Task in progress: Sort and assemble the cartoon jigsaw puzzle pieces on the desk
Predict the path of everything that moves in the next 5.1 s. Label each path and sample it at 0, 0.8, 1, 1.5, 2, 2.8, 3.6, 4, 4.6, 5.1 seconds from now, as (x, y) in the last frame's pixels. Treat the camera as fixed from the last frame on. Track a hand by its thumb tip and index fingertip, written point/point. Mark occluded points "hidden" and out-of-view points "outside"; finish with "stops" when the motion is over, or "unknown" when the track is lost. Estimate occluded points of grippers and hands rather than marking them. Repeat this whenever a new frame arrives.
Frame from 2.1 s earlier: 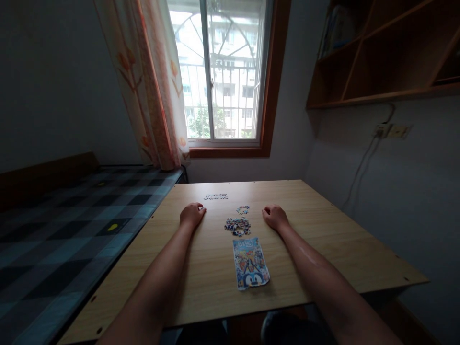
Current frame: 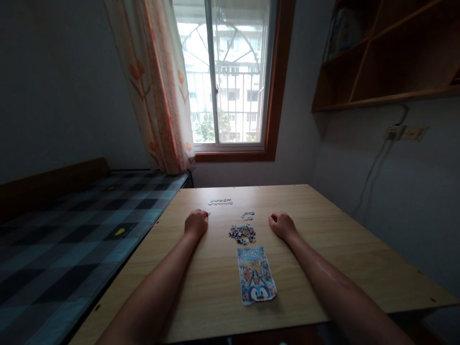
small cartoon jigsaw piece: hidden hidden hidden hidden hidden (252, 233) (251, 224) (230, 216) (217, 219) (217, 219)
left hand: (206, 214)/(208, 216) (208, 210)/(211, 209) (208, 211)/(211, 209) (208, 210)/(211, 209) (209, 209)/(210, 208) (205, 213)/(207, 206) (251, 225)/(252, 217) (230, 216)/(230, 214) (208, 222)/(214, 220) (212, 221)/(216, 221)
right hand: (270, 217)/(271, 222) (269, 218)/(270, 224) (268, 219)/(269, 224) (269, 219)/(270, 224) (264, 223)/(261, 225) (255, 239)/(251, 238) (253, 225)/(253, 225) (259, 223)/(255, 221) (264, 220)/(260, 220) (263, 221)/(259, 220)

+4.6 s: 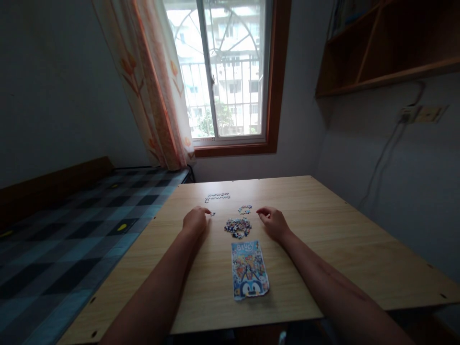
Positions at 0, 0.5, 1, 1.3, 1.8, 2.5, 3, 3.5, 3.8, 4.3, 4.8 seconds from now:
small cartoon jigsaw piece: (213, 214) (213, 214) (212, 213) (213, 213) (214, 206) (211, 200) stops
left hand: (204, 217)/(210, 215) (208, 216)/(212, 216) (207, 217)/(212, 216) (207, 217)/(212, 215) (211, 212)/(213, 209) (211, 208)/(212, 203) (211, 208)/(211, 203) (211, 208)/(212, 203) (210, 208)/(212, 203) (211, 207)/(212, 204) (209, 214)/(210, 211)
right hand: (260, 214)/(256, 214) (259, 215)/(255, 214) (259, 215)/(255, 214) (258, 215)/(255, 215) (257, 216)/(253, 216) (256, 216)/(252, 217) (256, 217)/(252, 217) (255, 217)/(252, 218) (256, 217)/(253, 218) (252, 226)/(248, 225) (247, 232)/(247, 230)

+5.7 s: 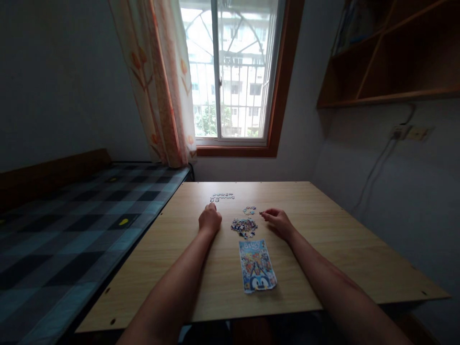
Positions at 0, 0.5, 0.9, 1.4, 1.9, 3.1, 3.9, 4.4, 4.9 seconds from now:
small cartoon jigsaw piece: (260, 214) (261, 223) (261, 222) (262, 224) (264, 225) (240, 214) (220, 214) (222, 210) (223, 201)
left hand: (215, 213)/(216, 211) (210, 211)/(213, 211) (209, 211)/(211, 210) (209, 211)/(210, 210) (209, 211)/(211, 210) (237, 216)/(237, 216) (216, 215)/(218, 215) (220, 213)/(223, 212) (219, 205)/(223, 203)
right hand: (262, 214)/(263, 216) (261, 221)/(259, 220) (261, 221)/(259, 222) (262, 228)/(259, 227) (264, 228)/(263, 227) (256, 219)/(254, 215) (264, 215)/(261, 215) stops

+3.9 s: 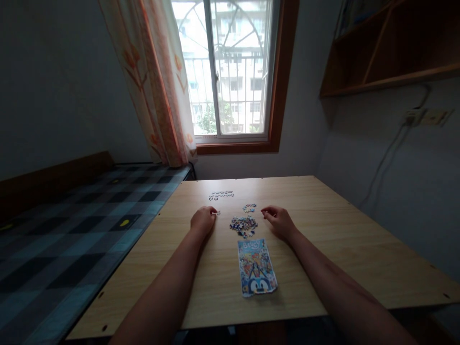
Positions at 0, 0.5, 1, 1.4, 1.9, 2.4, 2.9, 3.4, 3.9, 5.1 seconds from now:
small cartoon jigsaw piece: (218, 213) (219, 209) (221, 199) stops
left hand: (214, 214)/(216, 214) (218, 212)/(221, 211) (217, 203)/(222, 201) (217, 203)/(221, 201) (216, 204)/(221, 200) (215, 205)/(220, 199) (217, 202)/(221, 196) (221, 202)/(223, 200) (220, 207)/(222, 205) (220, 209)/(223, 207)
right hand: (263, 213)/(260, 213) (264, 213)/(261, 213) (261, 213)/(259, 214) (261, 214)/(259, 215) (261, 214)/(259, 215) (261, 214)/(259, 215) (261, 216)/(257, 216) (262, 219)/(252, 217) (257, 216)/(252, 214) (259, 211)/(257, 211)

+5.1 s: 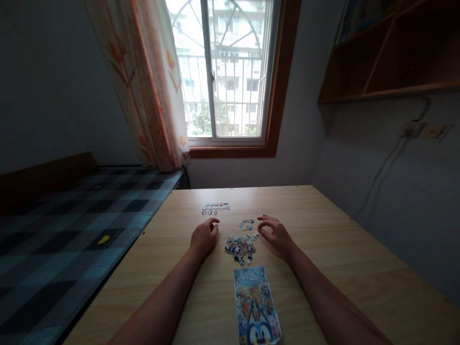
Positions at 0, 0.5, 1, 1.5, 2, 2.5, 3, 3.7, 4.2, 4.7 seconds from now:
small cartoon jigsaw piece: hidden (257, 233) (246, 231) (238, 233) (218, 224) (222, 214) stops
left hand: (215, 227)/(219, 224) (216, 227)/(220, 225) (240, 237)/(243, 234) (236, 235)/(237, 237) (219, 227)/(218, 232) (224, 219)/(223, 217) (222, 217)/(221, 215) (222, 216)/(222, 215) (232, 220)/(231, 223) (231, 219)/(230, 222)
right hand: (260, 231)/(257, 231) (258, 235)/(255, 236) (253, 234)/(247, 226) (253, 234)/(250, 218) (261, 228)/(254, 224) (261, 229)/(254, 226) (259, 231)/(252, 228) (259, 236)/(252, 234) (257, 240)/(258, 239) (264, 238)/(264, 238)

